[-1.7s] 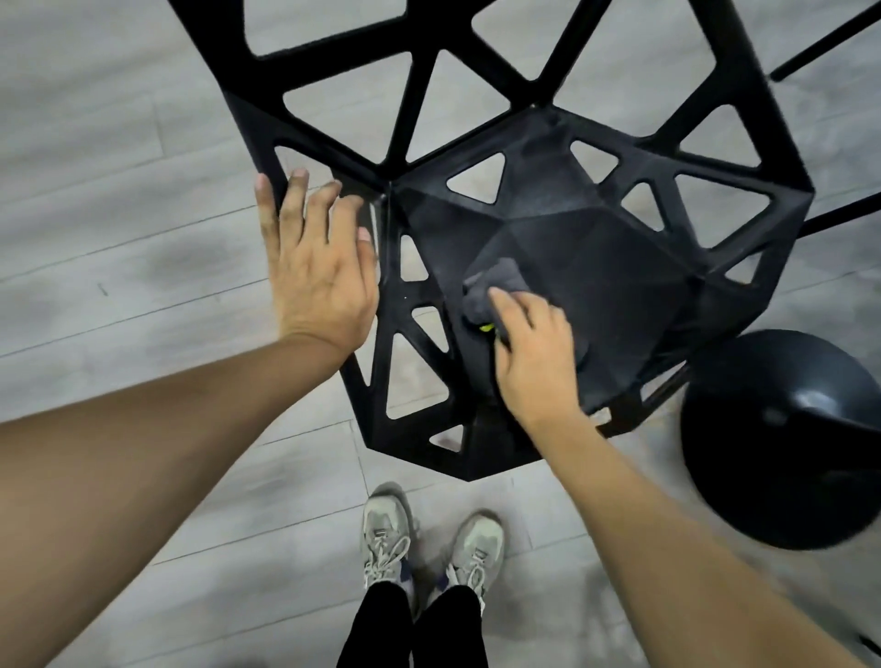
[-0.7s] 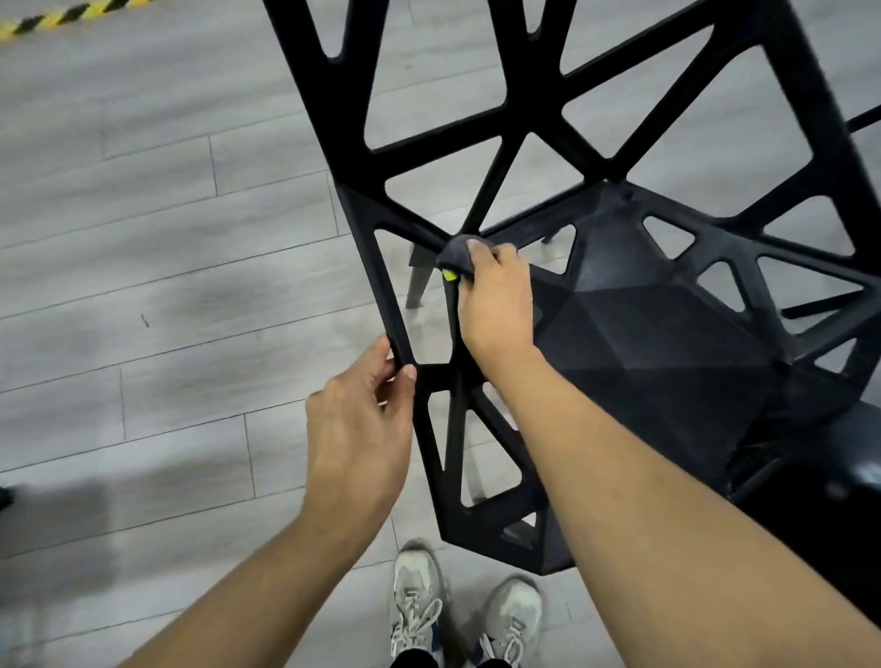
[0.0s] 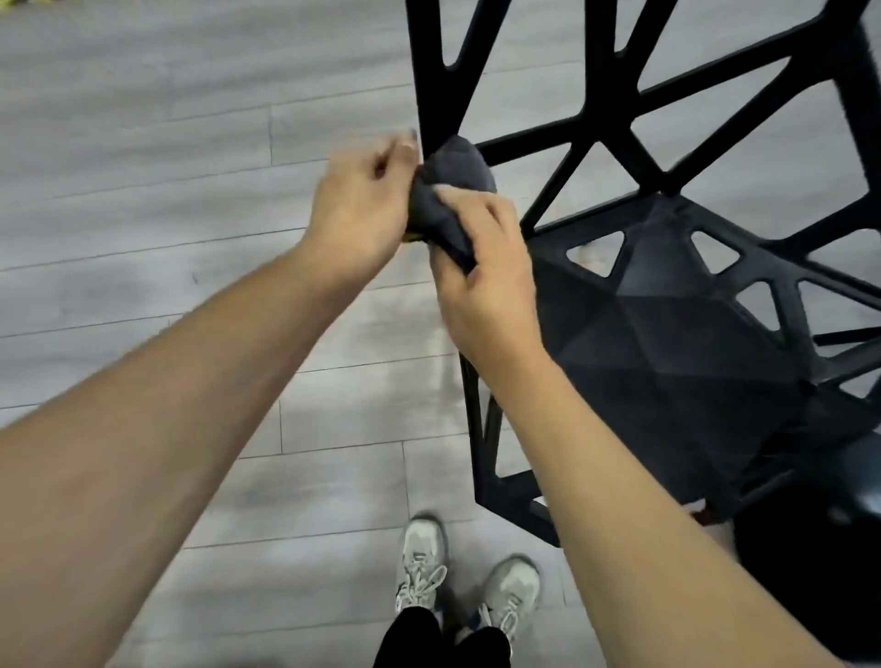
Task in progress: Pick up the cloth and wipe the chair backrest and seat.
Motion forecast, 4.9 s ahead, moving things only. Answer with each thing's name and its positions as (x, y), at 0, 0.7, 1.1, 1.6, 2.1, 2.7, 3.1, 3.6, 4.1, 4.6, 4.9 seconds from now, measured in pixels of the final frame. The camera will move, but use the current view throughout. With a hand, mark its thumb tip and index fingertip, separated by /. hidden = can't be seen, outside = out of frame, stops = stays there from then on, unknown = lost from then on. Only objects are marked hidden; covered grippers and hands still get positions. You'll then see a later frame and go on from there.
gray and yellow cloth: (449, 196) (453, 306) (504, 456) (523, 278) (538, 243) (545, 249) (541, 241) (580, 287) (665, 185) (659, 216) (652, 260)
left hand: (412, 135)/(434, 167) (426, 135)/(441, 151) (453, 207)/(446, 191) (465, 299)/(459, 294) (472, 300)/(450, 278) (476, 299)/(452, 273) (473, 298)/(452, 274) (470, 300)/(449, 279) (592, 340)/(595, 290) (584, 351)/(583, 263) (579, 354)/(583, 264)
right hand: (446, 244)/(441, 188) (452, 359)/(451, 310) (500, 495)/(505, 452) (533, 297)/(538, 263) (521, 278)/(523, 261) (513, 273)/(507, 250) (543, 267)/(544, 235) (547, 319)/(546, 285) (676, 216)/(685, 185) (668, 224)/(680, 183) (655, 290)/(670, 245)

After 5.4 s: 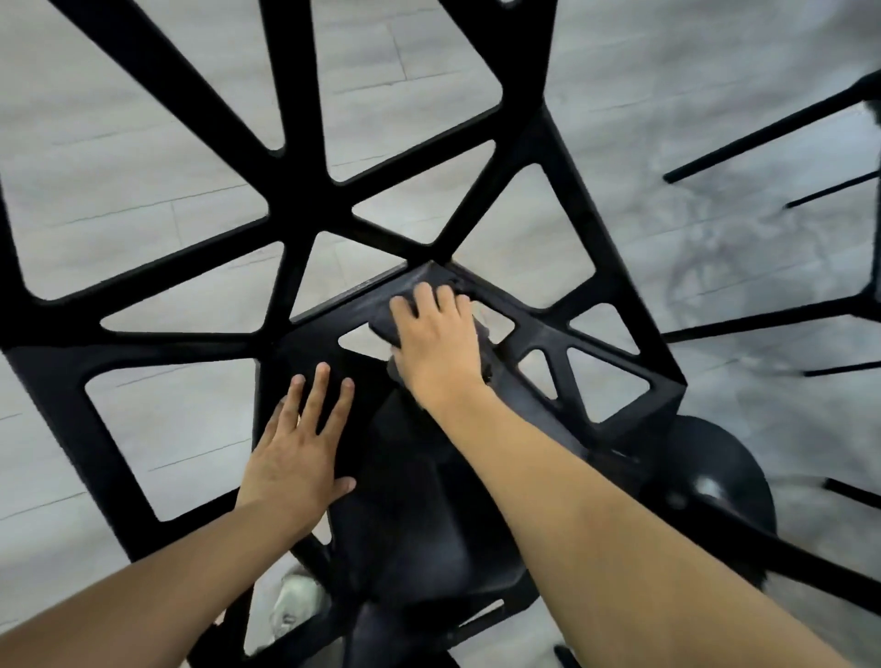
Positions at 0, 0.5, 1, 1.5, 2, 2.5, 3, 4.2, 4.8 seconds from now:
gray and yellow cloth: (399, 328) (528, 358) (601, 377) (577, 191) (634, 301) (644, 353) (518, 397) (560, 444) (464, 396)
left hand: (363, 466)/(342, 371) (368, 465)/(352, 370) (372, 466)/(345, 369) (445, 507)/(438, 378) (444, 510)/(437, 377) (447, 514)/(440, 377) (450, 513)/(441, 377) (425, 519)/(447, 384) (326, 491)/(316, 392)
right hand: (403, 347)/(408, 300) (527, 388)/(516, 359) (596, 412)/(582, 384) (583, 166)/(596, 142) (621, 309)/(655, 268) (624, 406)/(636, 353) (462, 453)/(473, 398) (520, 478)/(520, 433) (431, 441)/(427, 391)

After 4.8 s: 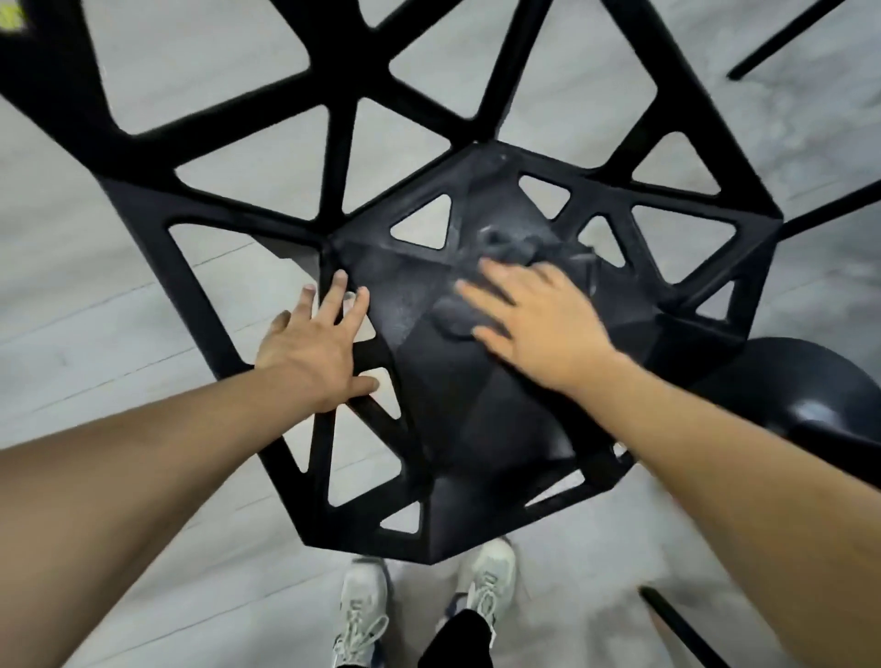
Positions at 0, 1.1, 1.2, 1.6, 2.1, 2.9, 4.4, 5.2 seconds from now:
gray and yellow cloth: (512, 275) (601, 293) (618, 305) (469, 437) (397, 493) (537, 424) (677, 407) (619, 434)
left hand: (381, 376)/(364, 281) (317, 425)/(315, 383) (320, 424)/(318, 382) (319, 429)/(311, 396) (318, 429)/(312, 396) (429, 428)/(463, 380) (562, 470)/(560, 340) (452, 516)/(491, 407)
right hand: (482, 323)/(474, 277) (559, 331)/(562, 282) (573, 331)/(586, 287) (443, 470)/(445, 418) (333, 522)/(349, 471) (511, 454)/(514, 411) (667, 415)/(678, 410) (575, 464)/(605, 429)

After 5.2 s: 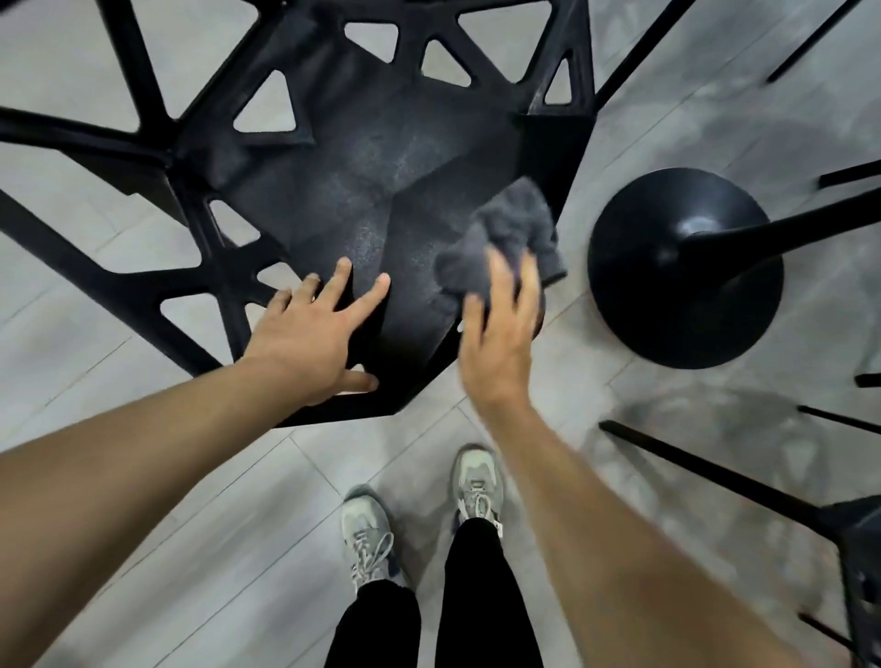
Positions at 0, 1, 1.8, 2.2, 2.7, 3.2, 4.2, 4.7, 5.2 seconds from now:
gray and yellow cloth: (502, 248) (420, 278) (378, 313) (394, 308) (373, 251) (355, 251) (368, 211) (354, 68) (326, 105)
left hand: (383, 380)/(385, 269) (217, 345)/(215, 289) (205, 376)/(209, 332) (349, 315)/(296, 265) (345, 342)/(343, 292) (326, 289)/(298, 273) (244, 253)/(225, 199) (159, 269)/(92, 193) (170, 281)/(108, 201)
right hand: (476, 293)/(493, 253) (412, 323)/(400, 277) (388, 232)/(414, 195) (350, 233)/(344, 226) (453, 254)/(429, 228) (396, 262)/(377, 232) (386, 242)/(352, 187) (361, 114)/(353, 58) (336, 159)/(326, 94)

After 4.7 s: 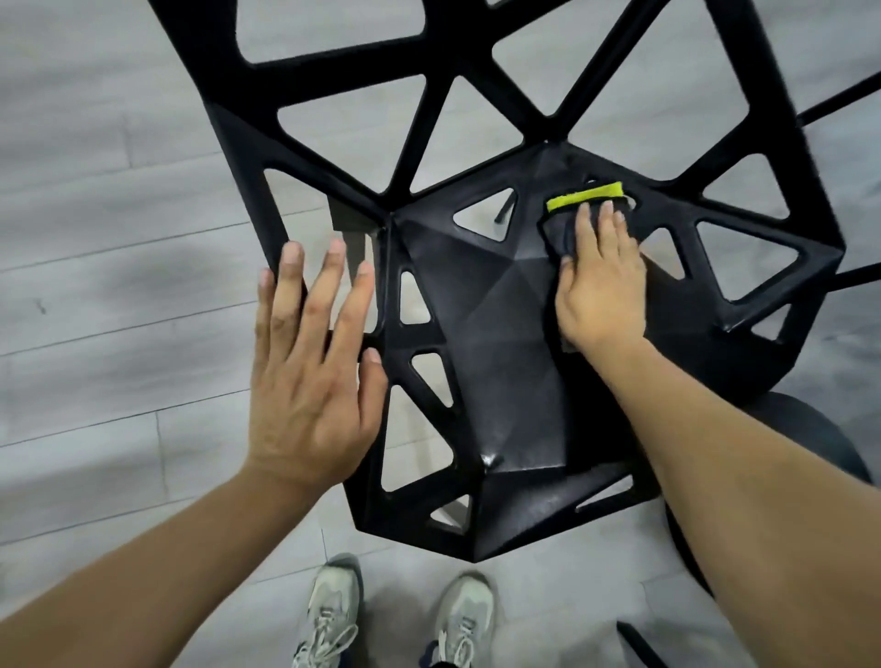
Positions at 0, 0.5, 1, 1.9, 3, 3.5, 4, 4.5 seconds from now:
gray and yellow cloth: (585, 223) (546, 243) (406, 243) (441, 291) (476, 459) (803, 342) hidden hidden
left hand: (361, 345)/(351, 263) (362, 358)/(355, 271) (381, 370)/(385, 312) (377, 363)/(376, 318) (379, 357)/(382, 319) (393, 358)/(395, 319) (396, 363)/(393, 333) unknown
right hand: (570, 262)/(587, 214) (530, 290)/(551, 234) (424, 297)/(403, 241) (480, 334)/(450, 290) (495, 499)/(486, 454) (787, 371)/(824, 338) unknown

